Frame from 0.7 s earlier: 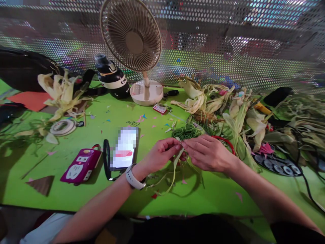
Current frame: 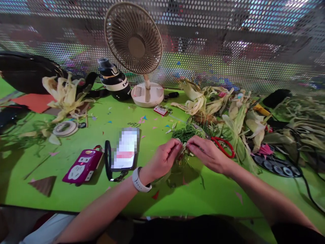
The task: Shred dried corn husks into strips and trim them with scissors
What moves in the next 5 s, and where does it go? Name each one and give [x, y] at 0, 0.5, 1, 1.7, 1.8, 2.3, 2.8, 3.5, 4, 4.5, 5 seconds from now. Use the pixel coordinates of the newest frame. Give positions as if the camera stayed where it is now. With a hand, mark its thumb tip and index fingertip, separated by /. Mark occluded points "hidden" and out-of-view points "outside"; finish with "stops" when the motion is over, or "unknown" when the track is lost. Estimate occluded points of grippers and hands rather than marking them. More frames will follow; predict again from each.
left hand: [182, 148]/[182, 152] [184, 151]/[184, 156] [185, 152]/[186, 156] [184, 151]/[184, 153] [185, 151]/[185, 153] [187, 150]/[183, 155] [185, 149]/[183, 153] [182, 148]/[183, 151] [184, 151]/[183, 156] [188, 153]/[184, 156] [186, 151]/[183, 155]
right hand: [189, 146]/[188, 152] [188, 153]/[189, 158] [190, 152]/[190, 156] [189, 150]/[184, 150] [190, 150]/[184, 150] [188, 155]/[186, 152] [189, 159]/[186, 152] [189, 150]/[185, 148] [187, 153]/[188, 157] [189, 149]/[190, 154] [188, 150]/[189, 156]

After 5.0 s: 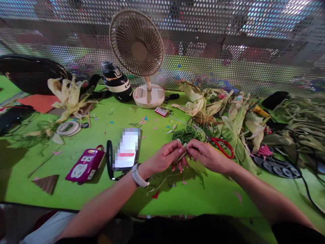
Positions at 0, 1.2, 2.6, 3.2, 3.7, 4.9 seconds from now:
right hand: [188, 150]/[189, 155] [188, 149]/[188, 154] [188, 156]/[184, 150] [189, 150]/[184, 147] [186, 152]/[186, 156] [187, 150]/[185, 153]

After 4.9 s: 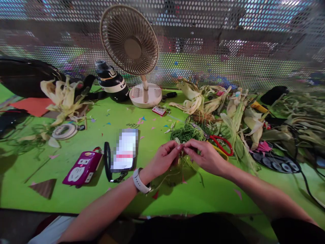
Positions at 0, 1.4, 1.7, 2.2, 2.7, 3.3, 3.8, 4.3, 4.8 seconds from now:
pale green corn husk strip: [182, 151] [178, 154] [179, 153] [182, 150] [181, 151] [181, 151] [179, 145] [180, 151] [188, 157]
left hand: [183, 146]/[179, 154] [183, 145]/[178, 155] [182, 145]/[179, 154] [182, 147]/[179, 148] [182, 147]/[180, 149] [183, 147]/[179, 153] [182, 147]/[179, 153] [186, 148]/[179, 152] [189, 153]/[184, 156]
right hand: [185, 149]/[183, 152] [187, 151]/[186, 155] [186, 151]/[186, 154] [185, 147]/[183, 151] [185, 148]/[182, 150] [186, 148]/[184, 150] [185, 151]/[181, 147] [186, 153]/[182, 150] [195, 151]/[187, 146]

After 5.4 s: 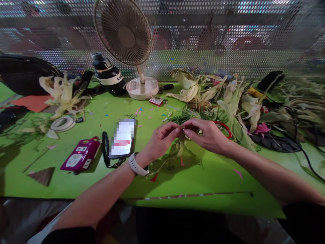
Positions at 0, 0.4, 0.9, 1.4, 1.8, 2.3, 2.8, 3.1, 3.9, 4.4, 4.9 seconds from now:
pale green corn husk strip: [181, 136] [183, 139] [183, 142] [185, 145] [184, 144] [186, 144] [182, 142] [181, 141] [180, 136] [182, 135] [181, 140]
left hand: [183, 131]/[182, 134] [183, 133]/[181, 137] [186, 134]/[183, 139] [186, 135]/[183, 140] [186, 135]/[182, 140] [188, 137]/[184, 143] [184, 134]/[181, 139] [184, 133]/[183, 138] [183, 129]/[178, 139] [183, 131]/[180, 138] [183, 131]/[183, 138]
right hand: [185, 132]/[181, 131] [186, 135]/[183, 135] [186, 139]/[186, 137] [188, 139]/[188, 139] [188, 140]/[188, 140] [190, 134]/[189, 136] [186, 135]/[188, 140] [186, 134]/[186, 139] [185, 135]/[184, 137] [187, 130]/[183, 133] [186, 133]/[185, 136]

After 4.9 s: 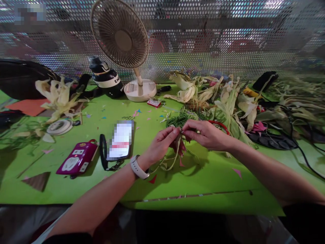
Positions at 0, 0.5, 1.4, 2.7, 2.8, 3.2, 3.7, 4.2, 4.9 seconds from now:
left hand: [181, 131]/[181, 138] [184, 135]/[179, 136] [182, 135]/[177, 137] [180, 129]/[175, 139] stops

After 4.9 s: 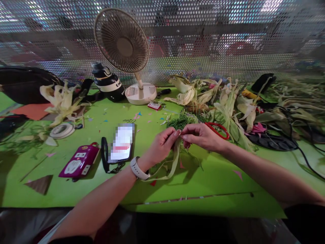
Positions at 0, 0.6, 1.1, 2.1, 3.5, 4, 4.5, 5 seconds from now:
pale green corn husk strip: [178, 144] [179, 138] [180, 136] [179, 139] [177, 137] [177, 137] [180, 143] [182, 138]
left hand: [182, 133]/[175, 143] [183, 134]/[178, 134] [181, 134]/[179, 135] [184, 137]/[177, 138] [177, 130]/[178, 136] [180, 131]/[180, 133] [183, 136]/[182, 141] [177, 130]/[176, 133]
right hand: [181, 139]/[182, 141] [183, 131]/[183, 135] [185, 130]/[181, 131] [184, 132]/[181, 134] [185, 137]/[179, 137] [183, 135]/[176, 129] [189, 135]/[182, 137] [185, 133]/[181, 133]

